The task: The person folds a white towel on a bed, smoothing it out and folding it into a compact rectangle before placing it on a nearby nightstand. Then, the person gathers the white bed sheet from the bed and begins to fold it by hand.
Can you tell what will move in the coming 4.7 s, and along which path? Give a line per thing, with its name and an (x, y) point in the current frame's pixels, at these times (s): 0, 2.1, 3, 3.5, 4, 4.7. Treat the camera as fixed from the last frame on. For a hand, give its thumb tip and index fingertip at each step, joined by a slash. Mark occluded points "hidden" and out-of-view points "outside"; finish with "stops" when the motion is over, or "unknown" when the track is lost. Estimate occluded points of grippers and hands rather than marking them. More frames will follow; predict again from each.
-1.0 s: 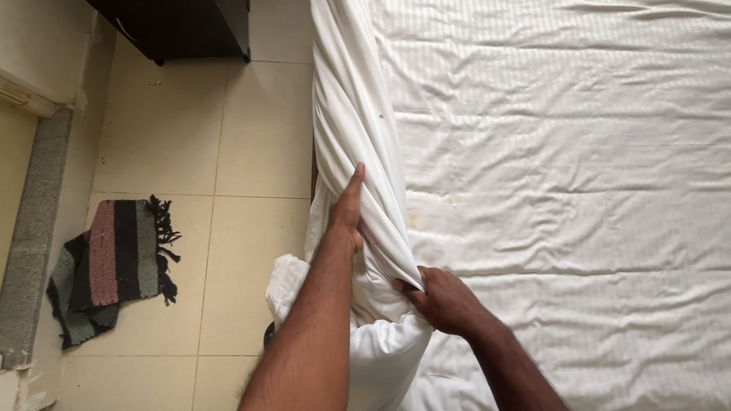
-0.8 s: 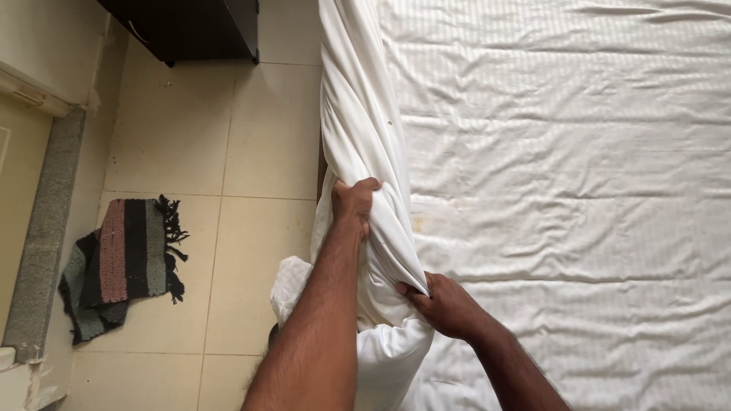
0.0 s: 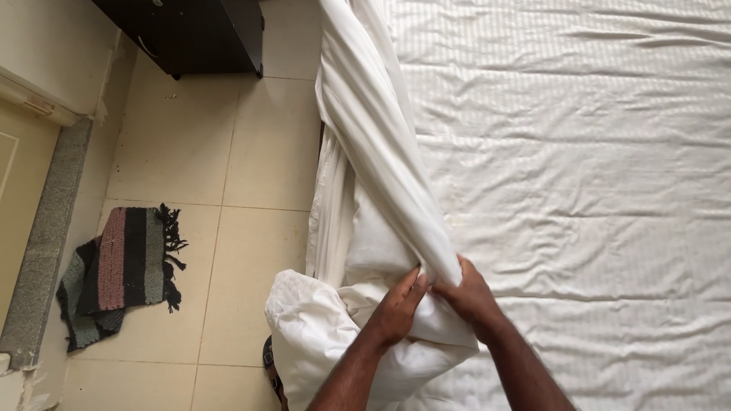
white striped duvet: (457, 200) (500, 211) (606, 247) (661, 273) (651, 245) outside
right hand: (431, 291)/(444, 259) (476, 361)/(473, 359) (585, 378)/(553, 361) outside (590, 333)/(660, 314) outside

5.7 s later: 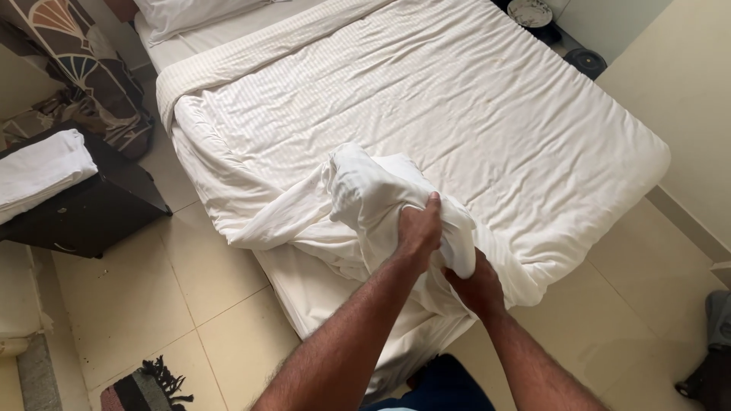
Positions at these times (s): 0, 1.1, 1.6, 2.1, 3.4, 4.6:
white striped duvet: (394, 177) (410, 143) (416, 143) (414, 134) (437, 114) (423, 113)
left hand: (434, 195)/(431, 217) (430, 135)/(403, 167) (458, 176)/(465, 187) (463, 142)/(462, 161) (538, 93)/(517, 101) (459, 71)/(465, 83)
right hand: (443, 269)/(464, 245) (468, 143)/(478, 131) (480, 195)/(474, 175) (504, 216)/(519, 211) (548, 126)/(546, 81) (597, 170)/(603, 172)

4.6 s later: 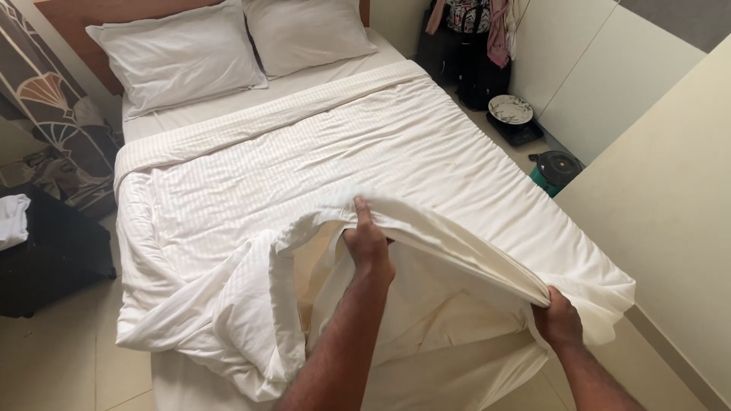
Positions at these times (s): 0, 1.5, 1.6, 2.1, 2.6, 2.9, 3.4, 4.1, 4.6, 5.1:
white striped duvet: (348, 223) (402, 187) (402, 187) (387, 191) (401, 189) (413, 161) (380, 169) (371, 178) stops
left hand: (357, 198)/(373, 205) (575, 211)/(535, 209) (552, 200)/(530, 206) (539, 195)/(529, 211) (569, 167)/(565, 178) (498, 93)/(494, 97) (460, 161)/(461, 176) (447, 171)/(454, 182) (462, 208)/(421, 194) (506, 217)/(495, 194)
right hand: (531, 291)/(540, 292) (510, 192)/(509, 189) (516, 196)/(507, 187) (580, 261)/(583, 283) (611, 267)/(619, 260) (646, 187)/(629, 184) (505, 139)/(484, 156) (559, 157)/(564, 169) (512, 168)/(511, 145) (509, 184)/(511, 180)

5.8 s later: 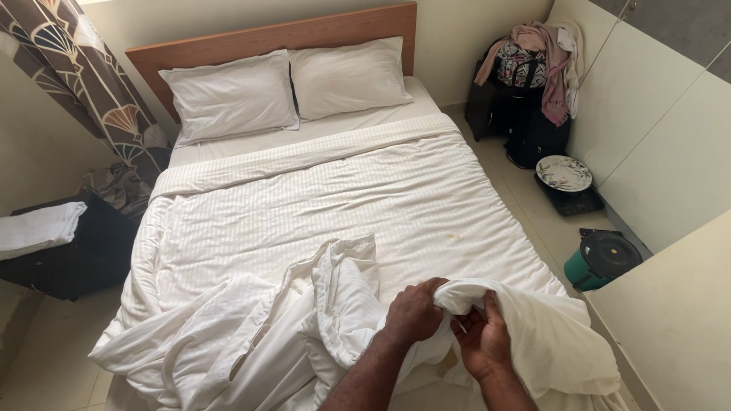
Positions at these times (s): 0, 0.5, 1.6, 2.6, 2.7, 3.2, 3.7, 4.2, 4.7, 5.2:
white striped duvet: (331, 263) (337, 258) (322, 250) (298, 261) (290, 256) (317, 246) (357, 242) (377, 260) (387, 274) (433, 298)
left hand: (438, 308)/(446, 284) (438, 320)/(459, 300) (397, 328)/(401, 309) (397, 312)/(418, 304) (398, 316)/(422, 310) (441, 335)/(452, 332) (548, 321)/(551, 326) (572, 280)/(556, 296) (668, 320)/(633, 297) outside/(656, 339)
right hand: (492, 291)/(469, 291) (539, 289)/(532, 293) (579, 273)/(581, 266) (419, 330)/(445, 330) (429, 320)/(455, 327) (498, 308)/(494, 312) unknown

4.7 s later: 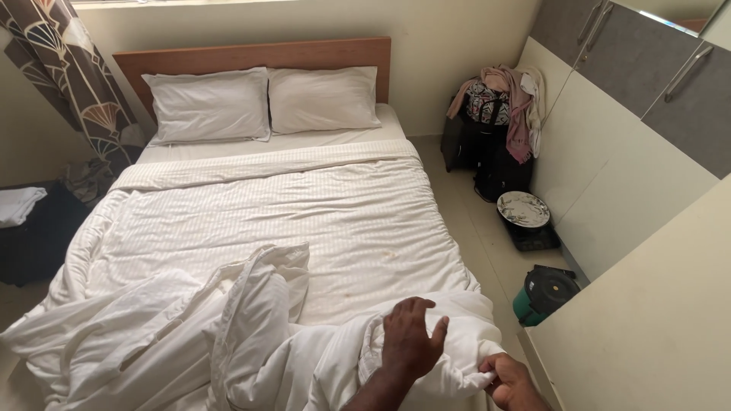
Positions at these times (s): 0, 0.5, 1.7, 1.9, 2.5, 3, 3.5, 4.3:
white striped duvet: (268, 274) (280, 295) (362, 313) (365, 299) (352, 291) (365, 294) (366, 285) (356, 257)
left hand: (442, 325)/(428, 304) outside/(467, 348) (541, 321)/(520, 347) (506, 283)/(504, 319) (497, 296)/(489, 306) (514, 262)/(506, 279) (506, 258)/(490, 278) (486, 245)/(473, 259)
right hand: (483, 366)/(481, 360) (478, 374)/(475, 369) (507, 305)/(503, 317) (509, 288)/(508, 298) (504, 280)/(501, 292) (478, 260)/(484, 291) (472, 269)/(464, 280) (478, 256)/(480, 264)

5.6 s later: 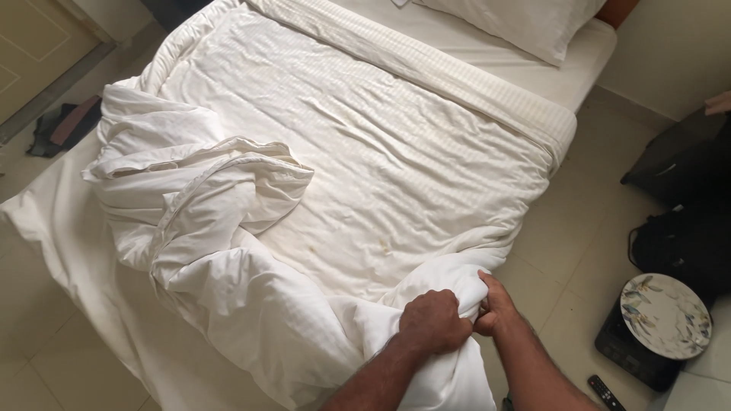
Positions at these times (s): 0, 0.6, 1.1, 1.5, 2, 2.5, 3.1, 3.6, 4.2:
white striped duvet: (297, 205) (315, 190) (321, 179) (321, 179) (319, 178) (324, 182) (330, 194) (327, 190) (325, 165)
left hand: (460, 325)/(451, 317) (470, 251)/(449, 259) (509, 249)/(491, 260) (488, 260)/(481, 256) (486, 259)/(479, 250) (508, 253)/(499, 249) (522, 234)/(503, 229) (520, 238)/(510, 240) (516, 227)/(499, 227)
right hand: (478, 272)/(463, 288) (497, 269)/(491, 277) (485, 252)/(491, 258) (503, 242)/(498, 253) (496, 238)/(502, 261) (509, 235)/(499, 263) (513, 246)/(503, 249) (506, 240)/(502, 245) (527, 214)/(519, 232)

